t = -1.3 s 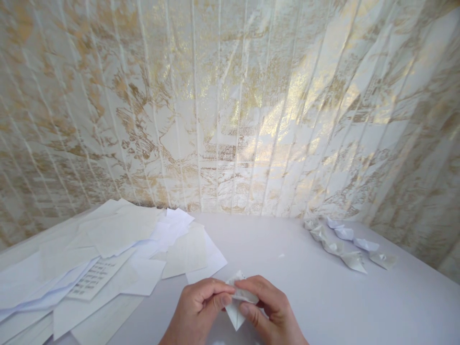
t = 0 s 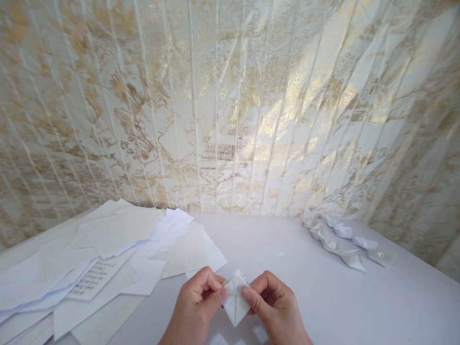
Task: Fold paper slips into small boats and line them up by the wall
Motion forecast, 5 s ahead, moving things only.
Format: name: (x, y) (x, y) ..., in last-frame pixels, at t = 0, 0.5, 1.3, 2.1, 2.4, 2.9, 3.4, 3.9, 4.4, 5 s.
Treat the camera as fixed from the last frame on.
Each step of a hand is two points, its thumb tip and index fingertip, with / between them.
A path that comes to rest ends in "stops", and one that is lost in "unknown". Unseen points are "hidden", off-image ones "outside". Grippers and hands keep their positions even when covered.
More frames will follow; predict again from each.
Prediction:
folded white paper boat: (236, 297) (236, 295) (238, 293) (232, 306) (238, 309) (241, 303) (243, 312) (238, 285) (240, 299) (236, 283)
left hand: (230, 287)/(217, 299) (234, 289)/(219, 273) (232, 285)/(223, 281) (236, 309)/(225, 311) (240, 307)/(221, 310) (236, 295)/(232, 308) (237, 302)/(227, 308) (238, 295)/(233, 285) (233, 297)/(239, 294) (232, 285)/(226, 302)
right hand: (244, 287)/(254, 301) (244, 286)/(254, 300) (246, 286)/(256, 293) (237, 306)/(242, 306) (241, 296)/(252, 310) (248, 283)/(249, 297) (233, 312)/(242, 317) (246, 288)/(246, 299) (256, 296)/(245, 300) (244, 292)/(249, 301)

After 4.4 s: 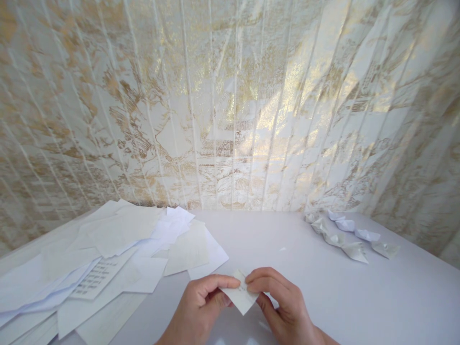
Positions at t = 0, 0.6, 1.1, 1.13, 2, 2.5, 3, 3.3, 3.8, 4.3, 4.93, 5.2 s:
folded white paper boat: (241, 294) (237, 278) (237, 282) (237, 282) (238, 282) (233, 288) (235, 289) (236, 289) (240, 308) (242, 294) stops
left hand: (235, 292)/(240, 289) (233, 281)/(227, 297) (234, 278)/(227, 294) (234, 278)/(227, 294) (234, 279)/(218, 285) (237, 298)/(239, 298) (238, 296)/(236, 299) (236, 291)/(240, 295) (249, 305)/(235, 321) (238, 286)/(233, 308) (242, 299)/(236, 292) (243, 300)/(232, 296)
right hand: (258, 291)/(247, 295) (245, 287)/(250, 296) (243, 285)/(251, 297) (242, 286)/(252, 297) (243, 284)/(257, 296) (241, 293)/(251, 298) (243, 294)/(249, 289) (248, 292)/(251, 293) (243, 309)/(250, 315) (245, 292)/(251, 300) (252, 296)/(242, 277) (253, 296)/(243, 266)

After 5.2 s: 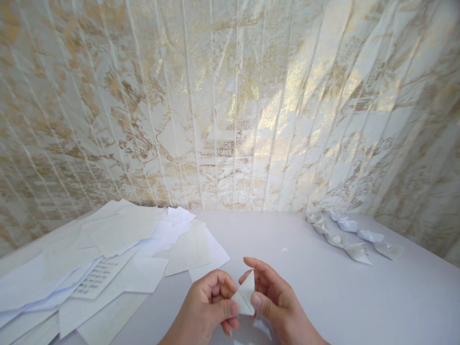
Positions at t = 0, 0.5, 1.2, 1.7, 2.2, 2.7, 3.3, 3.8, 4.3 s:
folded white paper boat: (245, 295) (246, 308) (243, 294) (240, 293) (239, 293) (238, 291) (239, 307) (244, 315) (244, 324)
left hand: (245, 302)/(234, 297) (245, 313)/(233, 310) (241, 316)/(238, 278) (242, 299)/(242, 279) (242, 292)/(244, 294) (251, 308)/(239, 303) (254, 328)/(232, 308) (247, 297)/(235, 314) (246, 302)/(232, 319)
right hand: (255, 297)/(244, 266) (257, 306)/(244, 300) (251, 285)/(255, 296) (242, 303)/(246, 287) (240, 295)/(245, 301) (241, 293)/(250, 302) (241, 295)/(249, 312) (242, 290)/(253, 316) (244, 296)/(257, 318)

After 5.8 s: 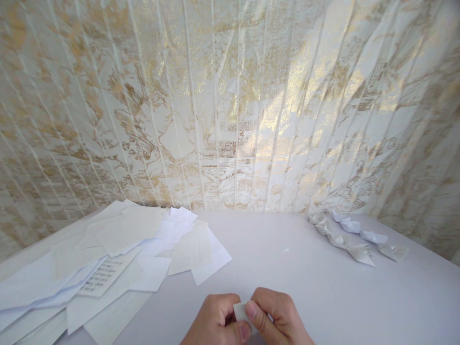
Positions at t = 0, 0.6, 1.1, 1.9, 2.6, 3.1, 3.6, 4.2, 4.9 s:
folded white paper boat: (243, 315) (244, 324) (242, 292) (236, 293) (240, 302) (236, 303) (236, 292) (235, 295) (236, 290)
left hand: (259, 323)/(240, 332) (261, 331)/(232, 336) (248, 299)/(241, 294) (239, 296)/(239, 291) (238, 310)/(251, 293) (233, 310)/(251, 290) (231, 308)/(243, 279) (236, 306)/(246, 282) (230, 295)/(234, 270)
right hand: (246, 302)/(264, 327) (247, 315)/(262, 334) (246, 290)/(248, 310) (249, 300)/(232, 291) (239, 308)/(241, 307) (241, 306)/(246, 311) (243, 299)/(245, 303) (242, 302)/(241, 304) (247, 289)/(246, 294)

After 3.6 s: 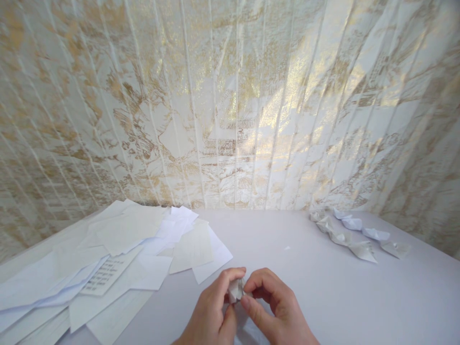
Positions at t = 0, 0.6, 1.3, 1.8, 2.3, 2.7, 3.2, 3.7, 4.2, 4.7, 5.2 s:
left hand: (232, 305)/(244, 277) (237, 303)/(247, 279) (231, 293)/(234, 268) (244, 289)/(233, 268) (238, 293)/(233, 266) (237, 283)/(235, 274) (240, 286)/(240, 269) (245, 301)/(243, 269) (242, 300)/(245, 275) stops
right hand: (244, 297)/(246, 300) (243, 300)/(242, 302) (248, 287)/(247, 291) (249, 285)/(248, 290) (250, 279)/(252, 295) (250, 293)/(251, 295) (255, 283)/(252, 279) (255, 283)/(251, 283) (251, 300)/(249, 290) (249, 303)/(248, 292) (252, 292)/(247, 286)

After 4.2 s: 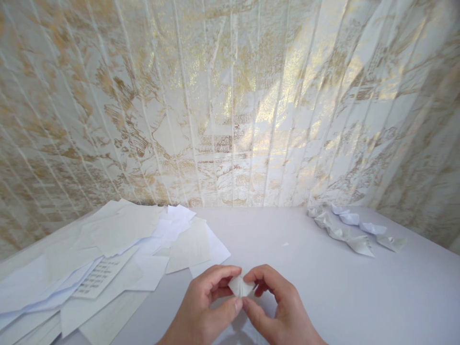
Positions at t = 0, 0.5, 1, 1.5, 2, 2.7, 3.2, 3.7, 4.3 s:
folded white paper boat: (241, 286) (240, 286) (239, 284) (240, 287) (235, 292) (240, 309) (239, 311) (240, 285) (238, 287)
left hand: (239, 299)/(243, 273) (241, 297)/(243, 273) (239, 296)/(245, 275) (240, 302)/(252, 278) (234, 303)/(248, 289) (225, 310)/(239, 315) (226, 303)/(228, 322) (238, 305)/(235, 275) (232, 302)/(229, 303)
right hand: (249, 298)/(246, 289) (246, 302)/(245, 290) (250, 291)/(245, 284) (250, 282)/(245, 288) (252, 295)/(244, 301) (262, 312)/(246, 316) (259, 306)/(251, 322) (253, 297)/(251, 309) (246, 309)/(249, 326)

